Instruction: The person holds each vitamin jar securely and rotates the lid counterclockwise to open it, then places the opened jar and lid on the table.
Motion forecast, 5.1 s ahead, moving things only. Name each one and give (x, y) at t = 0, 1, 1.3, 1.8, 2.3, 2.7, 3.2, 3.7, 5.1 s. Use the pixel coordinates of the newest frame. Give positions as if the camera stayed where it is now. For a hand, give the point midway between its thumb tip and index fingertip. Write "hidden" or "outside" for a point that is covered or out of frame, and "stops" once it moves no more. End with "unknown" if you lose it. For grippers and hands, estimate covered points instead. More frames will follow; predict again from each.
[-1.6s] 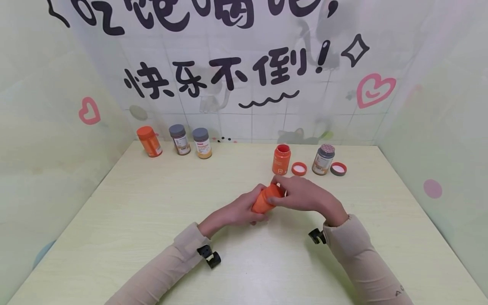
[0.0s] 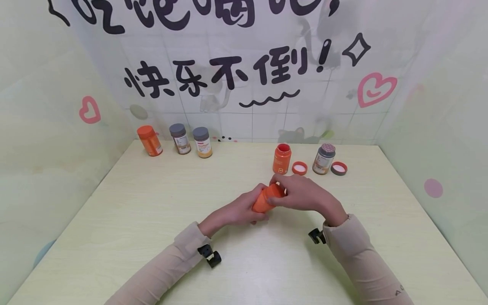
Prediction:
orange vitamin jar: (262, 202) (262, 203) (262, 203) (262, 203) (260, 197) (247, 181) (237, 157) stops
orange jar lid: (275, 191) (275, 192) (276, 192) (276, 191) (277, 181) (281, 177) (282, 178) (283, 176) (251, 169)
left hand: (263, 206) (264, 206) (264, 205) (263, 206) (261, 202) (248, 179) (236, 155) (234, 155) (203, 160)
right hand: (263, 196) (263, 196) (260, 197) (262, 195) (265, 186) (269, 180) (271, 177) (271, 174) (242, 166)

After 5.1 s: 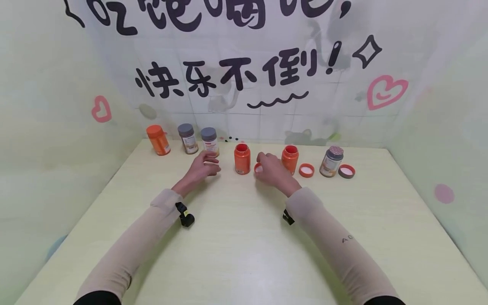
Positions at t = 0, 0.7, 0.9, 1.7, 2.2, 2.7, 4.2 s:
orange vitamin jar with white label: (160, 144) (160, 144) (160, 144) (160, 144) (161, 144) (161, 144) (196, 174)
orange jar lid: (155, 130) (155, 130) (155, 130) (155, 130) (156, 131) (155, 131) (197, 156)
left hand: (210, 160) (177, 157) (161, 155) (144, 138) (148, 136) (150, 137) (190, 161)
right hand: (249, 167) (249, 164) (250, 162) (275, 195) (279, 196) stops

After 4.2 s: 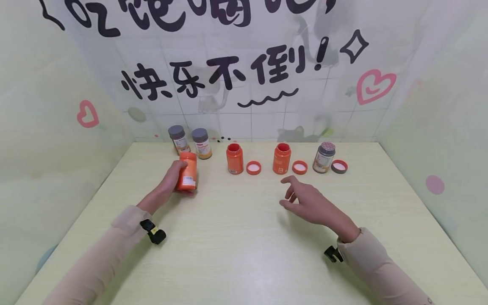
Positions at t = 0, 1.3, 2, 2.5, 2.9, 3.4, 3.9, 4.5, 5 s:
orange vitamin jar with white label: (188, 176) (244, 200) (259, 202) (264, 203) stops
orange jar lid: (188, 158) (253, 182) (268, 184) (273, 185) (274, 185) stops
left hand: (181, 164) (246, 188) (262, 195) (267, 200) (268, 200) (269, 202) (270, 204) stops
right hand: (274, 194) (273, 192) (270, 182) (264, 186) (265, 190) (267, 192) (268, 194) stops

